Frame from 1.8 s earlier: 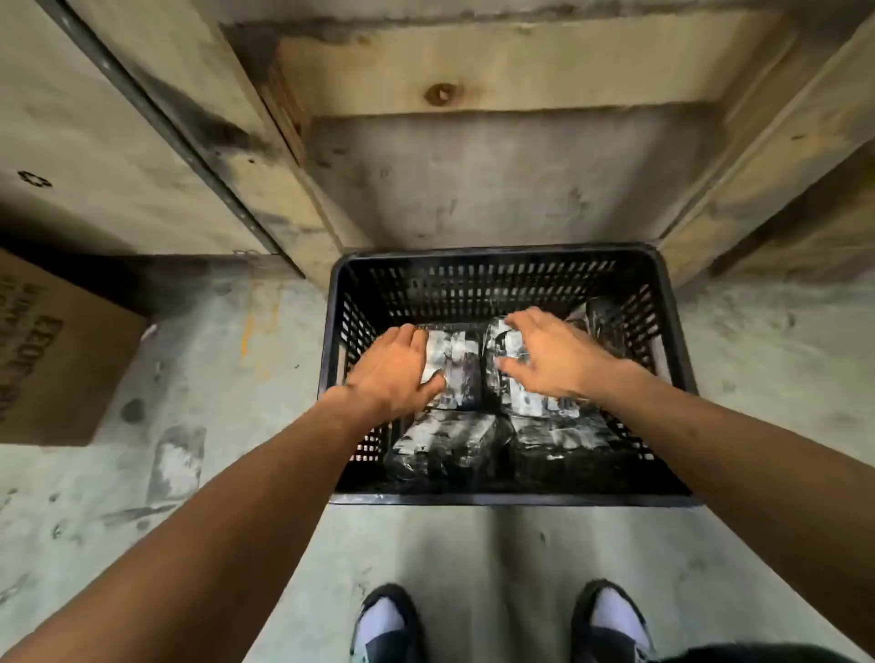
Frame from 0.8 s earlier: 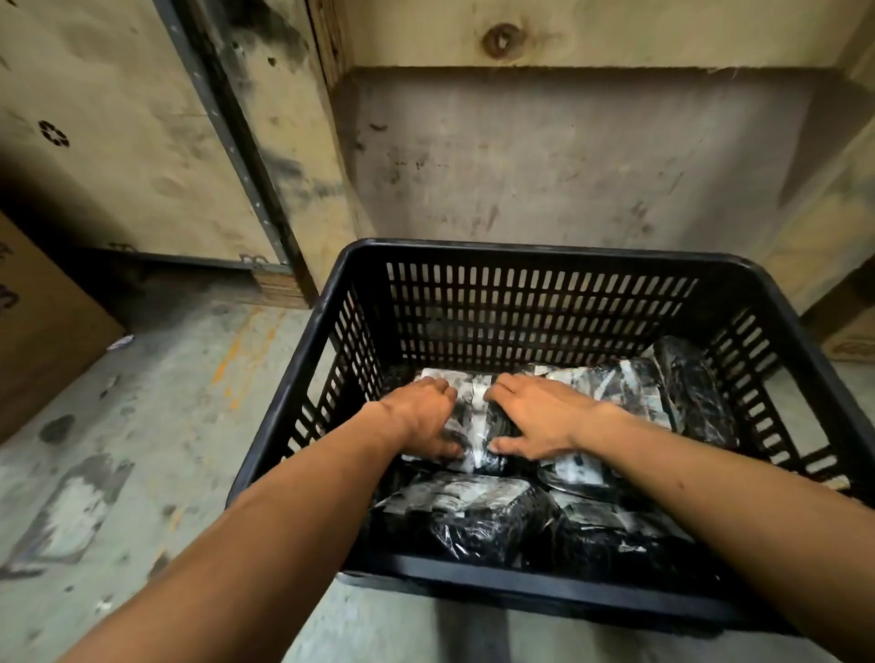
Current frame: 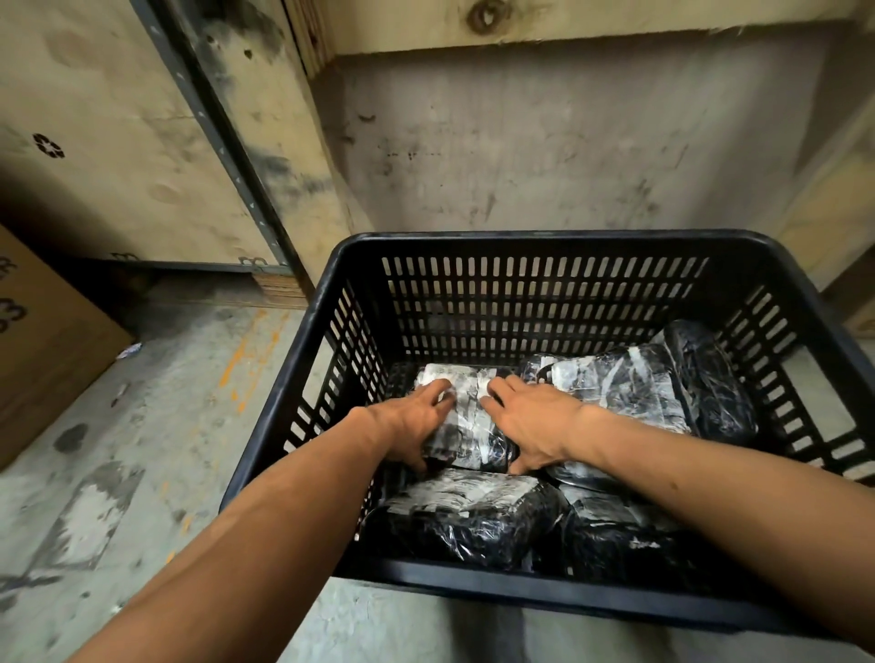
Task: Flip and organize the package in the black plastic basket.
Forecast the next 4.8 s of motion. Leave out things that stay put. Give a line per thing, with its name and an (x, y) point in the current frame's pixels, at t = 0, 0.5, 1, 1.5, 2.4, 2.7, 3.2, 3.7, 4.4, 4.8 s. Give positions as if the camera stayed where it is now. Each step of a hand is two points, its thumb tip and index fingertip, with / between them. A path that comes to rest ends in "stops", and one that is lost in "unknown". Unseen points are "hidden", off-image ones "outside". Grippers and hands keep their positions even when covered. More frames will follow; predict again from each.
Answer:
small black wrapped parcel with white label: (461, 414) (457, 388) (448, 359) (455, 349) (489, 331) (461, 357) (449, 393) (441, 391) (432, 424) (432, 424)
left hand: (422, 465)/(458, 387) (423, 435)/(428, 383) (411, 355)/(410, 350) (432, 373)/(422, 313) (482, 325)/(433, 253) (457, 363)/(405, 298) (445, 407)/(425, 361) (437, 404)/(420, 356) (475, 472)/(439, 485) (465, 493)/(451, 500)
right hand: (505, 469)/(484, 394) (492, 428)/(470, 388) (501, 381)/(476, 358) (489, 351)/(476, 309) (508, 333)/(537, 265) (466, 416)/(502, 293) (458, 448)/(485, 354) (451, 451)/(471, 359) (484, 473)/(497, 447) (493, 494)/(518, 483)

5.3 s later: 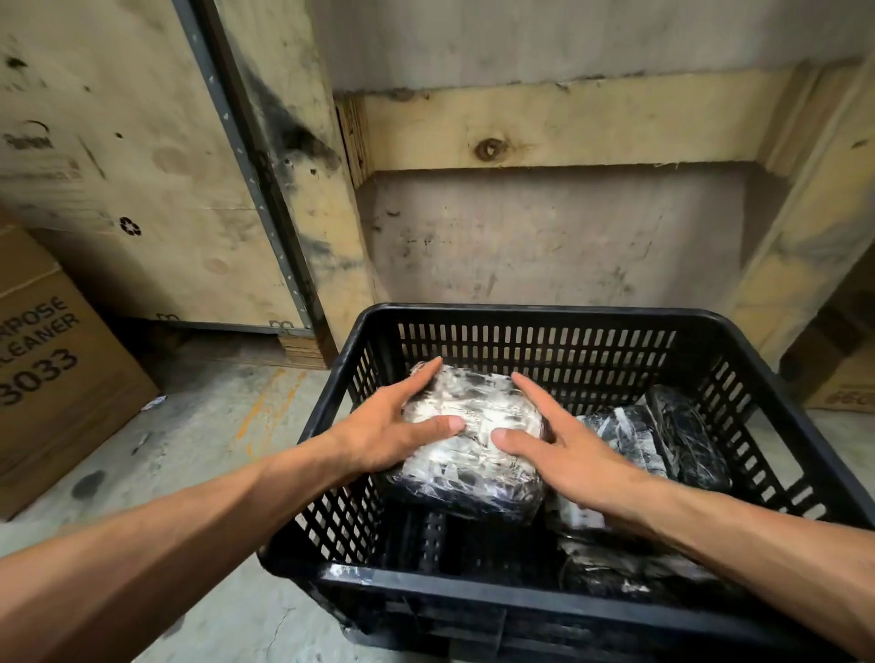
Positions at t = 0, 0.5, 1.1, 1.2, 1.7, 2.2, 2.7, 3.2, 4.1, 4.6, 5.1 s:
black wrapped parcel with white label: (469, 443) (492, 373) (481, 348) (478, 348) (476, 333) (499, 351) (484, 391) (490, 320) (476, 396) (452, 421) (445, 427)
left hand: (463, 424)/(444, 353) (472, 332)/(424, 294) (474, 313)/(460, 277) (464, 328)/(461, 299) (437, 338)/(448, 282) (468, 397)/(451, 301) (437, 346)/(452, 314) (465, 331)/(447, 259) (475, 399)/(417, 336) (449, 453)/(402, 380) (432, 455)/(407, 391)
right hand: (491, 426)/(510, 361) (497, 397)/(537, 316) (503, 422)/(489, 353) (500, 422)/(482, 367) (487, 357)/(498, 297) (507, 365)/(530, 306) (509, 422)/(504, 330) (524, 349)/(548, 277) (474, 443)/(519, 335) (453, 480)/(488, 380) (451, 501)/(480, 397)

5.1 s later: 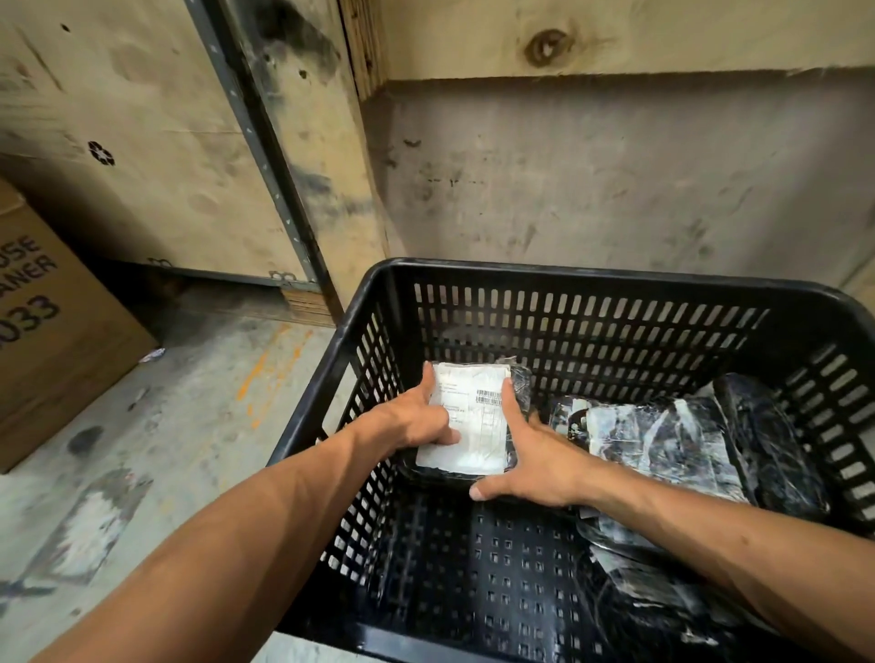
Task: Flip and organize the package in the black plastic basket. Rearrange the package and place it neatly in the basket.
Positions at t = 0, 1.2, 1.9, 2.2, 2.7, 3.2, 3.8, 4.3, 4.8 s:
black wrapped parcel with white label: (468, 421) (459, 484) stops
wide black wrapped parcel with white label: (660, 458) (672, 492) (663, 482) (648, 434) (671, 421) (625, 382) (508, 411) (469, 410) (467, 402)
left hand: (449, 438)/(422, 361) (595, 488)/(584, 398) (639, 552)/(648, 445) (612, 449)/(614, 400) (613, 383)/(613, 326) (584, 309)/(551, 240) (498, 425)/(494, 336) (444, 425)/(451, 344) (461, 412)/(438, 347)
right hand: (468, 495)/(508, 373) (667, 488)/(611, 407) (748, 542)/(662, 460) (709, 458)/(668, 387) (743, 329)/(709, 293) (658, 374)/(680, 299) (542, 439)/(555, 344) (485, 434)/(509, 350) (469, 471)/(506, 363)

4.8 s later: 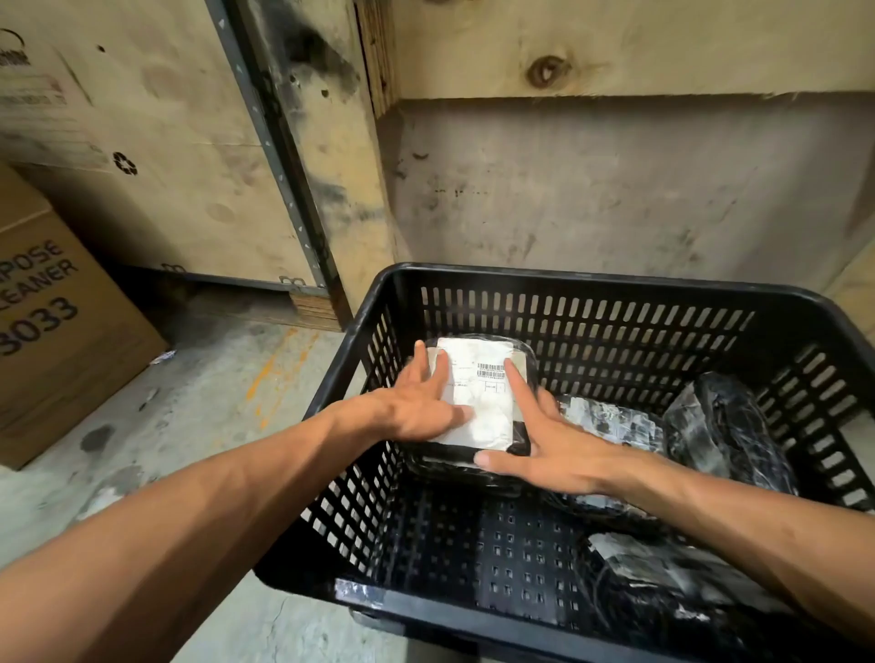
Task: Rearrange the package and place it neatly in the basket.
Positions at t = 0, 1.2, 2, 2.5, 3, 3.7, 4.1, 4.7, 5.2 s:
black wrapped parcel with white label: (611, 444) (619, 470) (617, 454) (633, 439) (644, 423) (663, 378) (608, 341) (672, 416) (641, 455)
left hand: (466, 407)/(443, 347) (572, 457)/(569, 397) (596, 499)/(593, 438) (617, 485)/(613, 417) (600, 392)/(617, 378) (604, 370)/(601, 267) (566, 334)/(518, 235) (646, 463)/(567, 338) (616, 498)/(567, 375)
right hand: (474, 461)/(508, 361) (640, 469)/(634, 415) (634, 518)/(620, 429) (679, 454)/(680, 453) (678, 428)/(644, 365) (696, 324)/(725, 258) (625, 379)/(695, 275) (675, 432)/(704, 358) (641, 500)/(661, 392)

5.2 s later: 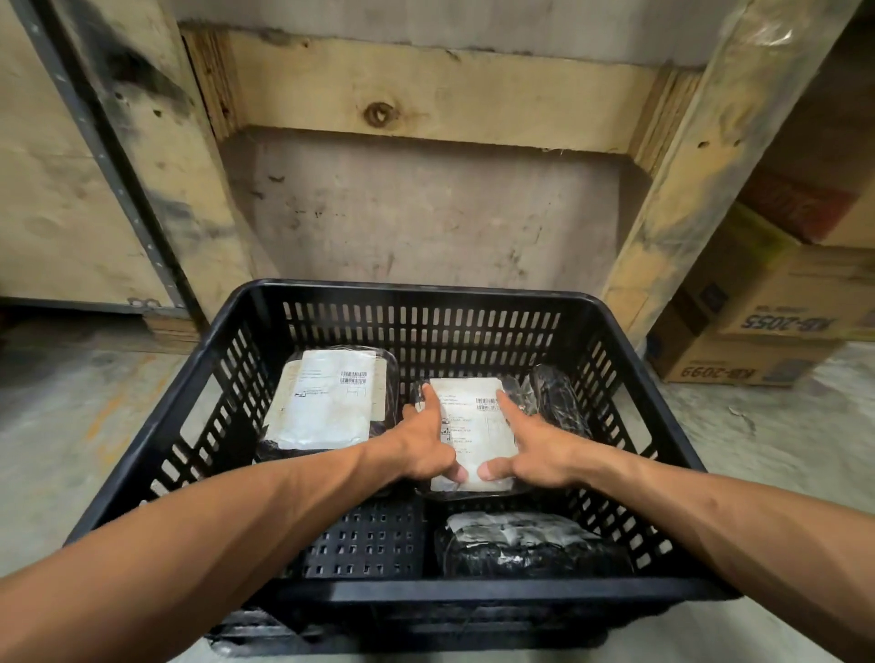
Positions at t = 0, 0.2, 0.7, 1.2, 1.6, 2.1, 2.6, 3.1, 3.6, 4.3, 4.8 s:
black wrapped parcel with white label: (469, 433) (460, 433) (444, 429) (442, 432) (443, 441) stops
black wrapped parcel with white label: (529, 545) (529, 545) (529, 545) (529, 545) (528, 545) (523, 536) (513, 504) (502, 446) (460, 320) (476, 336) (487, 387)
left hand: (464, 477)/(424, 377) (452, 479)/(423, 396) (432, 471)/(414, 416) (434, 472)/(412, 422) (504, 520)/(490, 485) (479, 523)/(494, 508) (466, 531)/(490, 488) (464, 419)/(476, 376) (429, 309)/(413, 266) (455, 321)/(443, 253) (486, 405)/(446, 330)
right hand: (484, 476)/(500, 384) (474, 473)/(489, 395) (466, 477)/(470, 419) (466, 472)/(465, 421) (542, 534)/(511, 498) (546, 518)/(504, 495) (548, 497)/(533, 485) (528, 412)/(513, 396) (519, 362)/(530, 282) (502, 328)/(522, 275) (497, 408)/(512, 337)

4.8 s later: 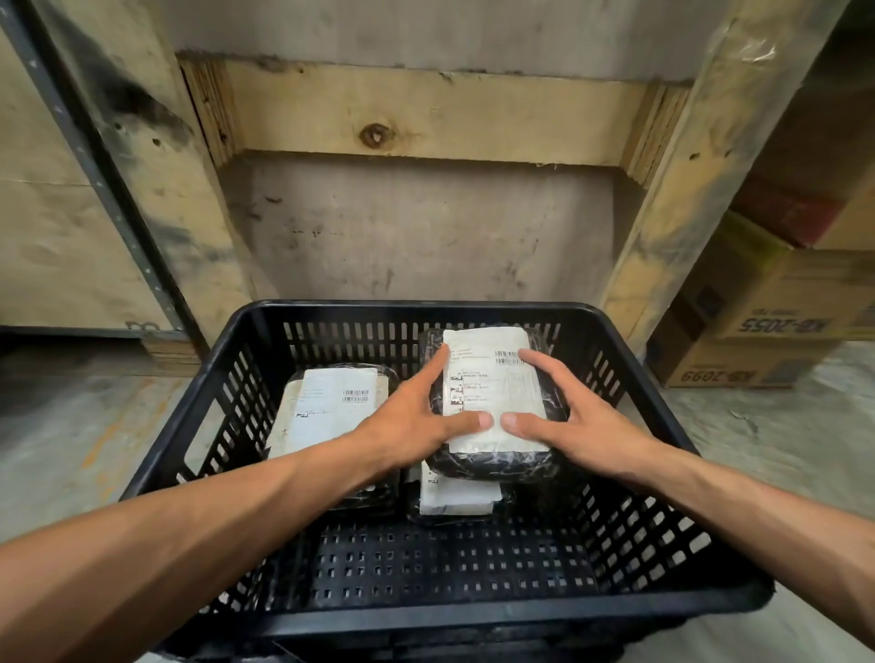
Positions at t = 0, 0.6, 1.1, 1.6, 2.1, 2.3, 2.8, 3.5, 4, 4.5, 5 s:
black wrapped parcel with white label: (492, 402) (468, 436) (460, 441) (453, 437) (459, 438) (463, 439) (482, 425) stops
glossy black wrapped parcel with white label: (540, 425) (540, 425) (540, 425) (540, 425) (540, 425) (540, 425) (559, 429) (562, 426) (554, 423) (543, 401) (504, 367)
left hand: (492, 419)/(448, 344) (462, 455)/(434, 387) (456, 463)/(430, 412) (456, 469)/(438, 406) (453, 472)/(435, 407) (456, 468)/(439, 409) (585, 470)/(542, 436) (604, 460)/(552, 477) (560, 444)/(552, 437) (536, 383)/(520, 362) (449, 308)/(448, 306)
right hand: (503, 422)/(514, 350) (482, 459)/(496, 393) (475, 469)/(482, 406) (471, 486)/(476, 416) (467, 488)/(467, 419) (478, 480)/(471, 416) (585, 448)/(573, 433) (570, 413)/(521, 393) (554, 404)/(522, 394) (549, 353)/(529, 345) (526, 340)/(513, 295)

